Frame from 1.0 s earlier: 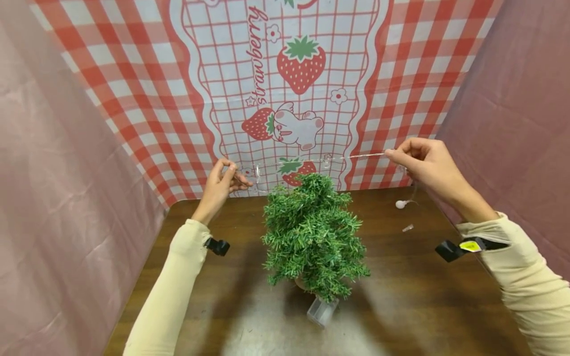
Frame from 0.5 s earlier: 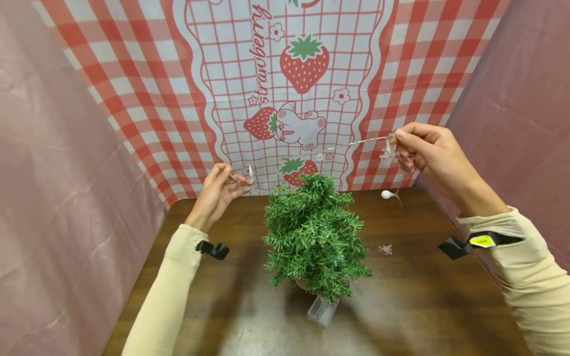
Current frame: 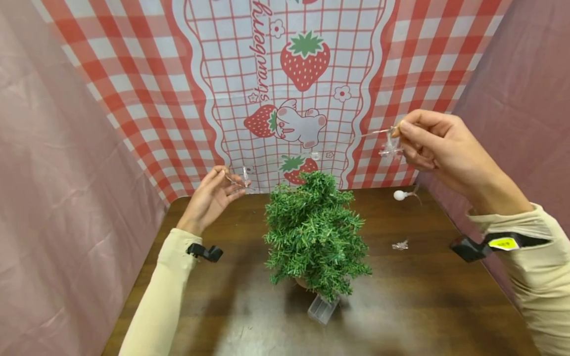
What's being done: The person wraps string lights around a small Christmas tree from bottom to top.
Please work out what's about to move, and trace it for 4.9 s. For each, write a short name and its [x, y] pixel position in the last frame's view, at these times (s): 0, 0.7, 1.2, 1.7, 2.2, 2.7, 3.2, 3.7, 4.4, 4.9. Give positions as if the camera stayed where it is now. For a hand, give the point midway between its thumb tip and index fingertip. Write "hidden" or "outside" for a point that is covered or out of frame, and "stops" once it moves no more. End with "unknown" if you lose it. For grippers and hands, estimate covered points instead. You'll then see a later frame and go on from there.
string lights with snowflake and ball bulbs: [317, 154] [292, 187] [291, 225] [301, 259] [309, 276] [326, 277] [341, 262] [358, 243] [367, 232] [373, 239]
left hand: [233, 173] [218, 195] [217, 221] [222, 251] [229, 263] [236, 272] [248, 274] [267, 276] [261, 256] [248, 229]
right hand: [404, 134] [372, 172] [370, 221] [387, 251] [397, 276] [420, 261] [449, 234] [458, 206] [467, 191] [478, 188]

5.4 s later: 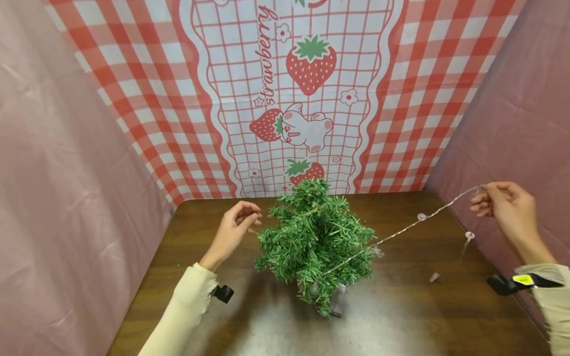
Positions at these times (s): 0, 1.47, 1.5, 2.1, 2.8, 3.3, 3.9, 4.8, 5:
string lights with snowflake and ball bulbs: [387, 238] [365, 197] [364, 197] [335, 181] [344, 173] [343, 165] [338, 171] [336, 180] [339, 177]
left hand: [263, 211] [316, 164] [317, 164] [326, 175] [322, 168] [310, 159] [287, 175] [273, 180] [270, 180]
right hand: [486, 186] [369, 164] [365, 164] [338, 164] [368, 174] [385, 178] [392, 181] [417, 186] [427, 181]

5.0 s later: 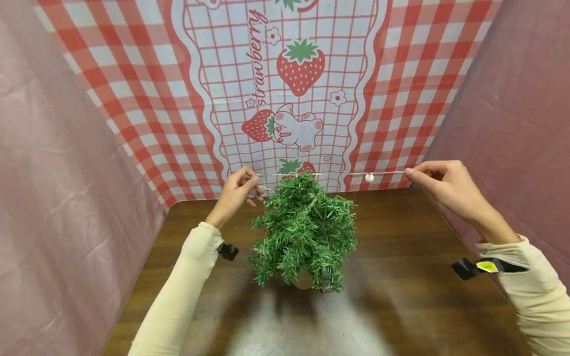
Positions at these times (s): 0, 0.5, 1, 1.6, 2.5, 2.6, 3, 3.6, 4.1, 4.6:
string lights with snowflake and ball bulbs: [330, 174] [327, 163] [328, 157] [336, 161] [312, 239] [312, 240] [310, 234] [307, 263] [303, 266] [301, 265]
left hand: [264, 179] [262, 178] [259, 172] [255, 178] [253, 210] [260, 217] [246, 217] [244, 232] [247, 223] [257, 199]
right hand: [412, 177] [419, 155] [429, 148] [446, 160] [400, 238] [398, 244] [411, 249] [394, 292] [393, 295] [390, 290]

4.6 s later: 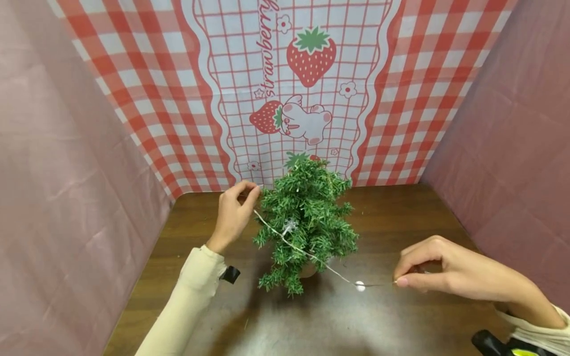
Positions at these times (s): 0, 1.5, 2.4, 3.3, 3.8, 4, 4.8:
string lights with snowflake and ball bulbs: [312, 257] [355, 225] [362, 219] [365, 204] [364, 206] [365, 207] [351, 177]
left hand: [266, 190] [280, 231] [304, 238] [309, 248] [262, 188] [261, 174] [291, 155]
right hand: [405, 282] [480, 195] [464, 178] [445, 158] [414, 148] [403, 145] [357, 128]

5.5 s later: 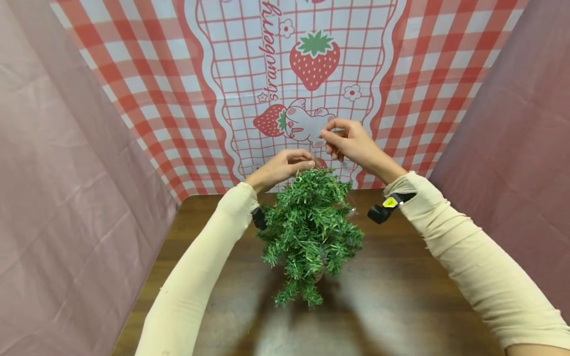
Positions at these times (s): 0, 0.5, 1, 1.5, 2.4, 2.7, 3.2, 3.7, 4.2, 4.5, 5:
string lights with snowflake and ball bulbs: [321, 160] [308, 157] [295, 156] [289, 157] [286, 151] [284, 160] [288, 173] [297, 200] [312, 213] [325, 209] [333, 205]
left hand: [319, 163] [298, 155] [277, 157] [266, 162] [259, 165] [258, 176] [259, 194] [269, 217] [281, 227] [291, 228] [299, 239]
right hand: [326, 137] [331, 155] [337, 161] [333, 155] [330, 146] [327, 143] [324, 150] [345, 180] [371, 192] [385, 190] [390, 183]

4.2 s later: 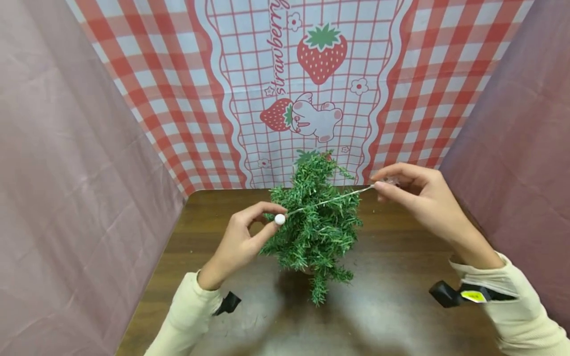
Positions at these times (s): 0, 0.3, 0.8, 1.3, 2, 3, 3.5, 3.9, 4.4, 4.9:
string lights with snowflake and ball bulbs: [321, 203] [333, 200] [341, 196] [355, 185] [347, 185] [324, 151] [326, 142] [301, 141] [293, 145] [281, 159]
left hand: [289, 217] [300, 218] [308, 228] [294, 228] [279, 176] [311, 148] [316, 148] [316, 141] [299, 139] [284, 155]
right hand: [380, 183] [393, 181] [398, 174] [422, 156] [385, 146] [327, 118] [340, 110] [312, 133] [308, 138] [311, 142]

